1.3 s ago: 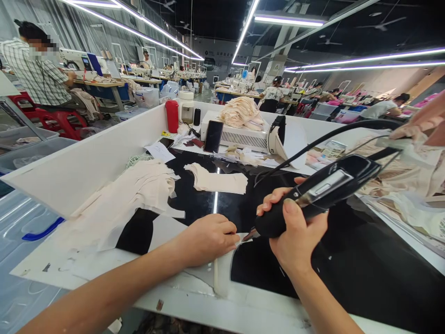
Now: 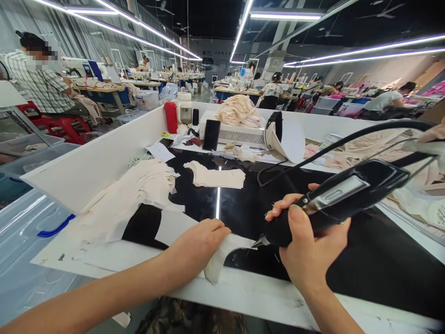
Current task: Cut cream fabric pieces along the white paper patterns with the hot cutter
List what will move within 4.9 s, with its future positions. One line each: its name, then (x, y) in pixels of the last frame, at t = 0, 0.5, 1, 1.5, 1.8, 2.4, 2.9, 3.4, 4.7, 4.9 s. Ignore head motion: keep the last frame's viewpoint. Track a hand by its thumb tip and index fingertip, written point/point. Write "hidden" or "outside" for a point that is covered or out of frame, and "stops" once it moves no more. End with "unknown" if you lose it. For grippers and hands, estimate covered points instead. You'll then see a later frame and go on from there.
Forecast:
black handheld hot cutter: (332, 200) (335, 205) (333, 202) (337, 206) (338, 209) (340, 218) (333, 201) (334, 205) (309, 195) (305, 193)
sheer cream fabric piece: (203, 240) (203, 238) (208, 234) (206, 231) stops
left hand: (215, 240)/(229, 240) (210, 241)/(226, 241) (205, 229)/(216, 232) (218, 237)/(226, 244) (219, 242)/(225, 245) (239, 286)/(239, 248) (237, 288)/(240, 249) (232, 280)/(235, 250) (234, 293)/(240, 253) (235, 293)/(241, 253)
right hand: (286, 201)/(313, 186) (284, 207)/(307, 202) (282, 205)/(306, 203) (282, 207)/(308, 206) (281, 212)/(308, 210) (283, 216)/(315, 204) (284, 203)/(311, 189) (280, 206)/(309, 196) (270, 196)/(291, 183) (267, 193)/(288, 183)

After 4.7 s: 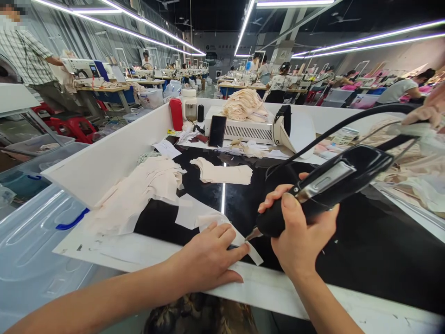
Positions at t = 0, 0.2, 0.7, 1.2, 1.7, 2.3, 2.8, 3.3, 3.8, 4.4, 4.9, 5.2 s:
black handheld hot cutter: (323, 188) (319, 186) (301, 178) (301, 183) (303, 179) (295, 176) (293, 176) (291, 176) (289, 175) (294, 178) (282, 181) (288, 173)
left hand: (243, 286)/(249, 248) (243, 286)/(249, 248) (244, 286)/(249, 248) (236, 260)/(237, 239) (232, 266)/(235, 238) (233, 268)/(236, 240) (233, 270)/(236, 240) (232, 271)/(234, 240) (231, 271)/(235, 240) (232, 271)/(235, 240) (223, 250)/(235, 231) (199, 221)/(215, 225)
right hand: (281, 190)/(304, 177) (278, 187)/(300, 176) (267, 182)/(284, 181) (264, 187)/(284, 186) (265, 183)/(283, 183) (263, 178)/(281, 177) (259, 180)/(278, 178) (259, 179)/(276, 179) (257, 180)/(272, 179) (262, 182)/(278, 177) (256, 181)/(267, 181) (262, 176)/(276, 174)

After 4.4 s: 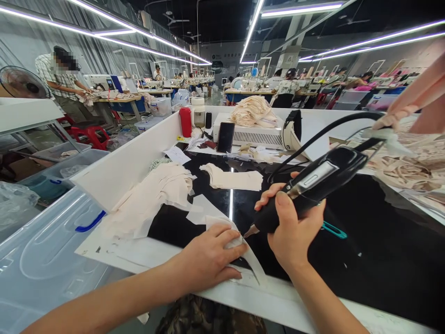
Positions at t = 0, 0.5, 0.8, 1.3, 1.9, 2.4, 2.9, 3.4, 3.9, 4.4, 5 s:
black handheld hot cutter: (309, 186) (296, 188) (302, 180) (338, 186) (366, 204) (364, 207) (354, 209) (351, 208) (349, 208) (352, 209) (358, 205)
sheer cream fabric piece: (224, 228) (224, 227) (227, 232) (231, 245) (233, 245) (232, 242) (234, 248) (236, 245) (234, 243) stops
left hand: (245, 280)/(247, 248) (235, 258)/(247, 238) (209, 227)/(226, 231) (232, 245)/(229, 245) (257, 261)/(267, 266) (259, 255)/(265, 253) (264, 261)/(258, 252) (260, 261)/(259, 251) (259, 260)/(259, 249) (257, 259)/(260, 248) (253, 257)/(262, 249)
right hand: (275, 189)/(291, 184) (269, 188)/(280, 188) (275, 182)/(289, 180) (300, 183)/(314, 181) (316, 202)/(332, 191) (311, 206)/(331, 193) (309, 205)/(326, 196) (307, 204)/(320, 195) (307, 203)/(320, 195) (309, 204)/(325, 195) (311, 203)/(329, 191)

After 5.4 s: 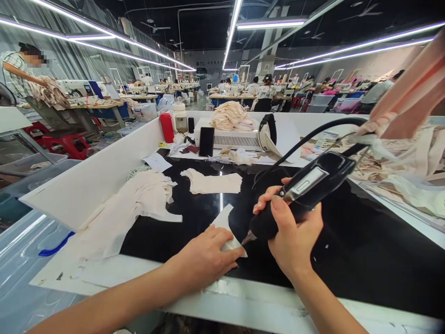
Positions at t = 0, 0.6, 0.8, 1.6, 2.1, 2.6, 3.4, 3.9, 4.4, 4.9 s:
black handheld hot cutter: (303, 192) (299, 186) (289, 185) (289, 202) (299, 199) (301, 200) (296, 191) (287, 187) (292, 191) (295, 191)
sheer cream fabric piece: (215, 249) (216, 249) (215, 250) (215, 266) (214, 270) stops
left hand: (234, 262)/(243, 253) (236, 264)/(244, 254) (237, 264)/(245, 253) (233, 264)/(238, 255) (228, 265)/(236, 252) (230, 267)/(237, 253) (231, 267)/(237, 254) (231, 267)/(236, 253) (230, 244)/(234, 244) (223, 240)/(231, 239)
right hand: (270, 193)/(284, 184) (265, 187)/(280, 180) (260, 186)/(274, 179) (260, 201)/(278, 190) (263, 201)/(279, 189) (265, 202)/(281, 189) (262, 193)/(278, 184) (256, 189)/(272, 181) (258, 193)/(275, 184) (259, 194)/(276, 184)

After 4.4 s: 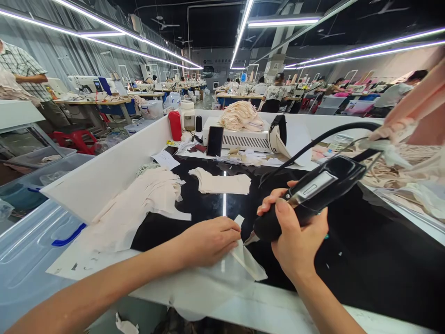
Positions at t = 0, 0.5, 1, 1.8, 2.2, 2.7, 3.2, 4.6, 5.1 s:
black handheld hot cutter: (311, 195) (315, 196) (318, 197) (311, 187) (309, 183) (304, 179) (315, 173) hidden hidden
sheer cream fabric piece: (222, 269) (223, 270) (223, 270) (226, 271) (228, 272) (226, 264) (224, 265) (202, 224) (205, 226)
left hand: (239, 245)/(242, 245) (231, 240)/(239, 239) (229, 248)/(238, 244) (231, 249)/(240, 244) (233, 250)/(241, 244) (236, 248)/(242, 239) (228, 227)/(231, 227) (209, 231)/(210, 242) (208, 209)/(206, 230)
right hand: (274, 196)/(291, 187) (275, 197)/(291, 187) (274, 196)/(292, 187) (270, 186)/(287, 180) (266, 181)/(283, 176) (267, 177)/(286, 171) (289, 186)/(305, 173) unknown

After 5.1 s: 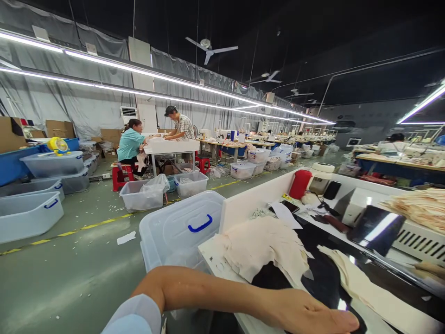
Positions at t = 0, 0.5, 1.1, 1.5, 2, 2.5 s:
sheer cream fabric piece: outside outside (413, 323) (389, 306) (378, 301) (402, 307)
left hand: (362, 326)/outside (360, 316)/(333, 319) (359, 261)/(343, 267) (350, 264)/(338, 257) (350, 272)/(343, 261) outside

